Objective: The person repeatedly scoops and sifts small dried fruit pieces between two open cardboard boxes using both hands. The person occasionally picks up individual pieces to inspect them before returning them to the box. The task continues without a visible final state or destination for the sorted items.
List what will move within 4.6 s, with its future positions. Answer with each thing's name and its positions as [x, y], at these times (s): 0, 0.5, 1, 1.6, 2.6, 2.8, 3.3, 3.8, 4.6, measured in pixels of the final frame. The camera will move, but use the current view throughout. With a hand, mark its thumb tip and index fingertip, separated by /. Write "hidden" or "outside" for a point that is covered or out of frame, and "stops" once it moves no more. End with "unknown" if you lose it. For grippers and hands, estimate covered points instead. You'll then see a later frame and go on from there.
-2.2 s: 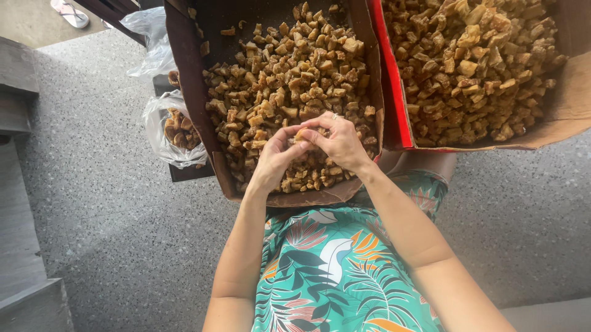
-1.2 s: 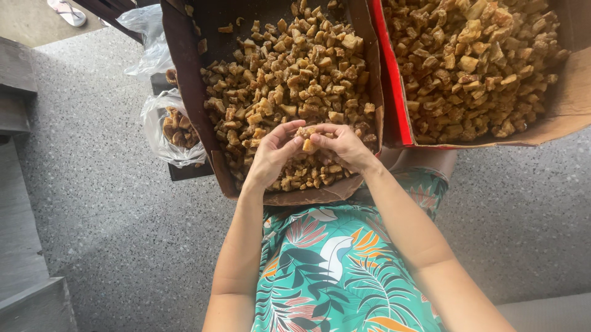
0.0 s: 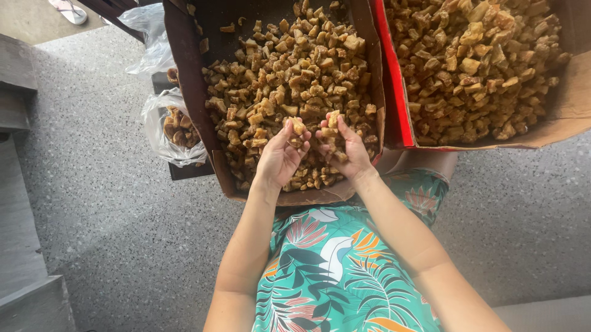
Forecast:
handful of golden-brown dried pieces: [333, 138] [328, 139] [394, 90] hidden hidden hidden hidden hidden hidden
handful of golden-brown dried pieces: hidden hidden hidden hidden [315, 128] [318, 133] [320, 134] [323, 140] [338, 133]
left hand: [286, 124]/[299, 122] [313, 133]/[316, 115] [238, 130]/[239, 122] [250, 114]/[240, 96] [289, 123]/[292, 106] [298, 123]/[304, 109] [299, 130]/[299, 107] [308, 139]/[308, 115] [300, 143]/[293, 124]
right hand: [340, 117]/[328, 116] [337, 114]/[316, 118] [411, 68]/[398, 70] [403, 53]/[405, 40] [337, 107]/[312, 109] [331, 111]/[309, 113] [328, 121]/[309, 111] [335, 116]/[304, 121] [348, 115]/[334, 118]

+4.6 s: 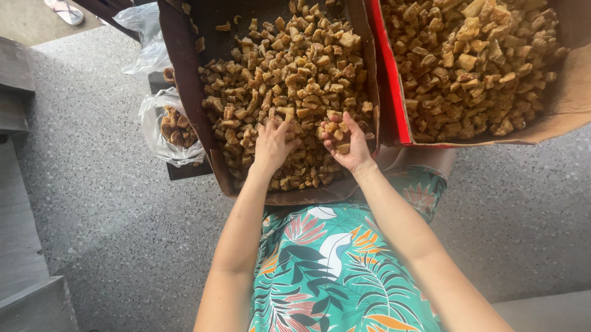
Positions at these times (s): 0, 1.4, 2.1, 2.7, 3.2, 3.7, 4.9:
left hand: [299, 143]/[292, 125] [323, 144]/[323, 109] [302, 115]/[310, 108] [279, 117]/[280, 106] [280, 131]/[283, 122] [301, 136]/[305, 127] [307, 133]/[313, 116]
right hand: [347, 115]/[333, 118] [356, 111]/[328, 112] [354, 110]/[325, 110] [360, 111]/[336, 113] [362, 111]/[336, 111] [366, 111]/[343, 110] [359, 112]/[333, 106]

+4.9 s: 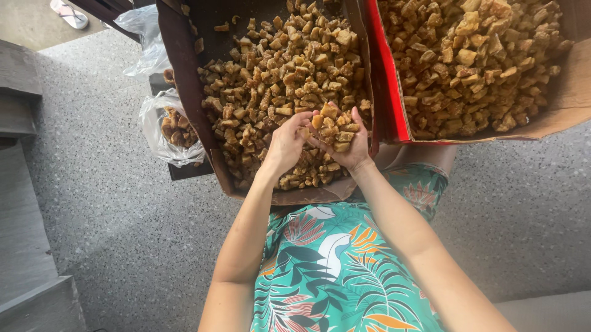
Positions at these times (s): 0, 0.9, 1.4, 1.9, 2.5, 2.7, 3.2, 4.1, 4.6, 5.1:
handful of golden-brown dried pieces: [334, 128] [390, 87] hidden hidden hidden hidden hidden hidden hidden hidden
handful of golden-brown dried pieces: hidden hidden hidden hidden [321, 133] [321, 134] [311, 130] [316, 137] [331, 136] [335, 138]
left hand: [304, 130]/[311, 112] [302, 155]/[289, 128] [309, 164]/[303, 136] [293, 145]/[291, 131] [306, 137]/[300, 120] [318, 139]/[310, 127] [303, 133]/[299, 125] [299, 130]/[303, 127] [309, 129]/[305, 110] [312, 111]/[314, 92]
right hand: [357, 108]/[330, 102] [416, 67]/[393, 66] outside [331, 111]/[320, 110] [332, 117]/[311, 114] [332, 121]/[310, 118] [315, 134]/[305, 126] [322, 128]/[313, 128] [346, 115]/[327, 118] [352, 118]/[332, 117]

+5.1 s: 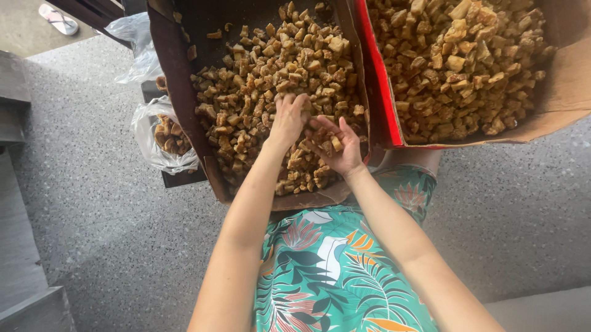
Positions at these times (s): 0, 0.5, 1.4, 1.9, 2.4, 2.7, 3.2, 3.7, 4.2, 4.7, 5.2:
handful of golden-brown dried pieces: [326, 141] [318, 148] [333, 127] [320, 132] [318, 139] [320, 139] [316, 138] [393, 76] hidden hidden hidden
left hand: [303, 115]/[305, 96] [309, 143]/[304, 118] [292, 150]/[293, 131] [286, 146]/[288, 132] [301, 132]/[302, 118] [301, 129]/[305, 116] [269, 137]/[269, 121] [270, 149]/[266, 131] [268, 136]/[264, 123] [308, 104]/[296, 70] [296, 154]/[287, 133]
right hand: [343, 121]/[323, 121] [323, 124]/[302, 126] [342, 113]/[333, 104] [335, 126]/[320, 107] [335, 116]/[308, 117] [340, 115]/[309, 115] [330, 116]/[309, 113] [419, 59]/[404, 56] outside [316, 140]/[312, 137] [327, 130]/[323, 125]

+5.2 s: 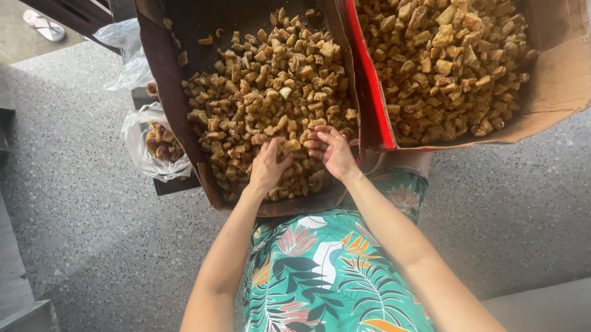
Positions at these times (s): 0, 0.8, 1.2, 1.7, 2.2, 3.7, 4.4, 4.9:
handful of golden-brown dried pieces: hidden [307, 132] [305, 144] [302, 150] [320, 137] [308, 146] stops
left hand: [291, 157]/[283, 137] [303, 151]/[296, 136] [295, 143]/[296, 136] [287, 139]/[289, 137] [310, 157]/[309, 139] [290, 142]/[291, 141] [299, 143]/[292, 139] [281, 135]/[290, 140]
right hand: [322, 133]/[318, 128] [332, 118]/[304, 117] [323, 125]/[320, 128] [301, 145]/[294, 145] [329, 120]/[310, 121] [308, 136]/[304, 133] stops

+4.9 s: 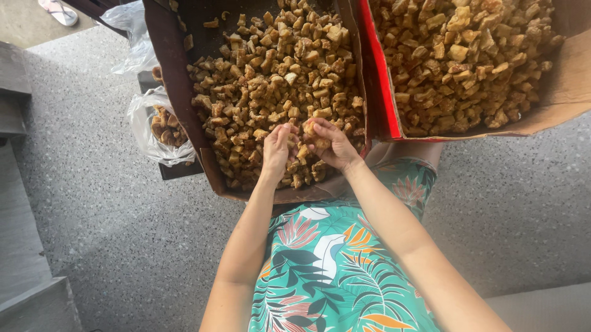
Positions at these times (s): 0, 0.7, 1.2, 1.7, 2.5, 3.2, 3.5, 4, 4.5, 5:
handful of golden-brown dried pieces: [317, 136] [317, 140] [317, 136] [323, 135] [330, 127] [322, 128] [319, 134] [325, 129] [324, 133] [470, 35]
left hand: [289, 124]/[298, 129] [291, 124]/[306, 120] [295, 120]/[308, 113] [308, 99]/[320, 100] [300, 130]/[295, 104] [291, 125]/[293, 111] [308, 125]/[309, 108] [294, 120]/[296, 102] [287, 119]/[284, 104] [294, 84]/[288, 76]
right hand: [317, 125]/[311, 120] [337, 108]/[311, 116] [337, 107]/[310, 115] [338, 108]/[310, 110] [342, 107]/[331, 105] [338, 107]/[321, 106] [329, 112]/[308, 109] [338, 107]/[316, 108] [338, 111]/[321, 110] [491, 17]/outside

